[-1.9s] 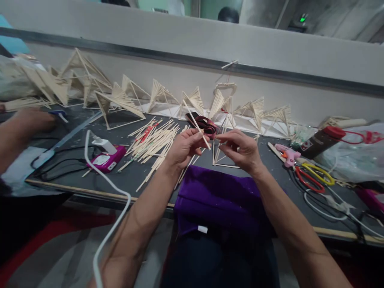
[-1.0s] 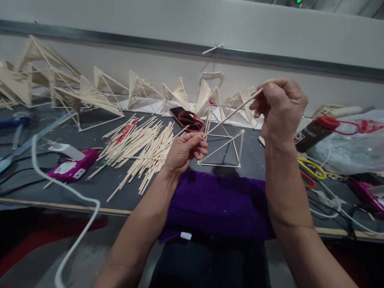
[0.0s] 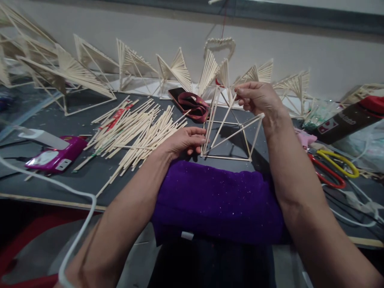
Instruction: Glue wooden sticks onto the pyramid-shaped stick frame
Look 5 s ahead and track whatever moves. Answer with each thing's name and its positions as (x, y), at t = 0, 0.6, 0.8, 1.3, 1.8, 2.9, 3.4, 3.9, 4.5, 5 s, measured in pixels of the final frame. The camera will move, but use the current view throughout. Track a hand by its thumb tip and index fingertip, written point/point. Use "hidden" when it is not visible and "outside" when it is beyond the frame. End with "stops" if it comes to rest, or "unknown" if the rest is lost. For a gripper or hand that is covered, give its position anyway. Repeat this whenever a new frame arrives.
thin wooden stick: (223, 122) (218, 124) (218, 123) (215, 120) stops
left hand: (207, 142)/(208, 135) (210, 148)/(213, 140) (212, 149)/(214, 141) (212, 148)/(214, 141) (211, 149)/(213, 141) stops
right hand: (235, 90)/(237, 91) (227, 95)/(228, 94) (226, 95)/(227, 94) (223, 91)/(221, 90) stops

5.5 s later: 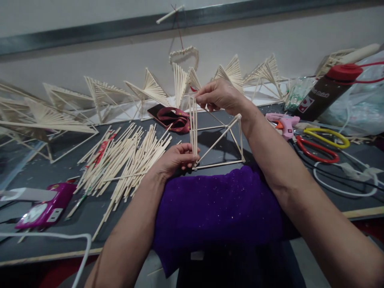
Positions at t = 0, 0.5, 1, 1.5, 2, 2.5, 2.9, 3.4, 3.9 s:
left hand: (200, 158)/(199, 153) (201, 158)/(199, 152) (201, 158)/(199, 152) (201, 158)/(199, 152) (199, 155)/(199, 152) (199, 159)/(199, 152) (198, 157)/(197, 151) (195, 155)/(190, 159) (199, 152)/(198, 145)
right hand: (195, 102)/(197, 103) (201, 100)/(202, 101) (201, 101)/(200, 101) (198, 100)/(200, 102) (205, 96)/(209, 99) (200, 100)/(206, 103) (198, 102)/(205, 105) (199, 101)/(204, 104) (200, 99)/(203, 102)

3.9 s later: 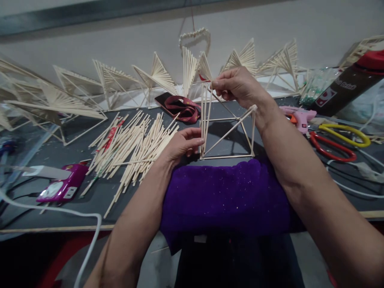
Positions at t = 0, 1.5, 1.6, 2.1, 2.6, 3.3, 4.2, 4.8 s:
pink hot glue gun: (301, 118) (301, 118) (301, 118) (301, 118) (301, 118) hidden (305, 114) (323, 76)
right hand: (211, 86)/(214, 90) (206, 86)/(210, 90) (206, 87)/(210, 91) (206, 87)/(208, 90) (208, 85)/(209, 90) (237, 62)/(238, 70) (296, 123)/(303, 128) (327, 82)/(312, 95)

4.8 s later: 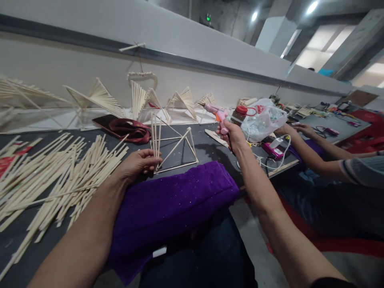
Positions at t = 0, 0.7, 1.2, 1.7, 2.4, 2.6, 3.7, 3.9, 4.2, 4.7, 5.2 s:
pink hot glue gun: (220, 117) (198, 108) (195, 104) (188, 114) (186, 115) (186, 115) (186, 115) (186, 115) (186, 114) (193, 112) (202, 135)
right hand: (223, 119)/(220, 125) (204, 119)/(200, 116) (197, 114)/(194, 113) (190, 121)/(188, 118) (186, 120)/(185, 118) (187, 121)/(185, 118) (185, 120)/(184, 121) (185, 120)/(183, 121) (185, 120)/(183, 121) (192, 116)/(192, 118) (201, 134)/(201, 136)

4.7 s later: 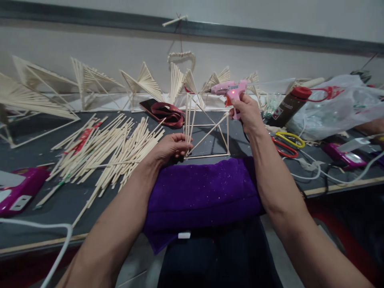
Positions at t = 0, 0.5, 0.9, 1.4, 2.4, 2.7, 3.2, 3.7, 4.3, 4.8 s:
pink hot glue gun: (233, 91) (238, 122) (237, 123) (242, 121) hidden hidden hidden hidden hidden hidden
right hand: (231, 96)/(230, 99) (236, 121)/(237, 123) (235, 122)/(235, 123) (241, 124)/(245, 127) (194, 99)/(195, 99) (193, 98)/(194, 98) (192, 98)/(193, 98) (191, 99)/(191, 100) stops

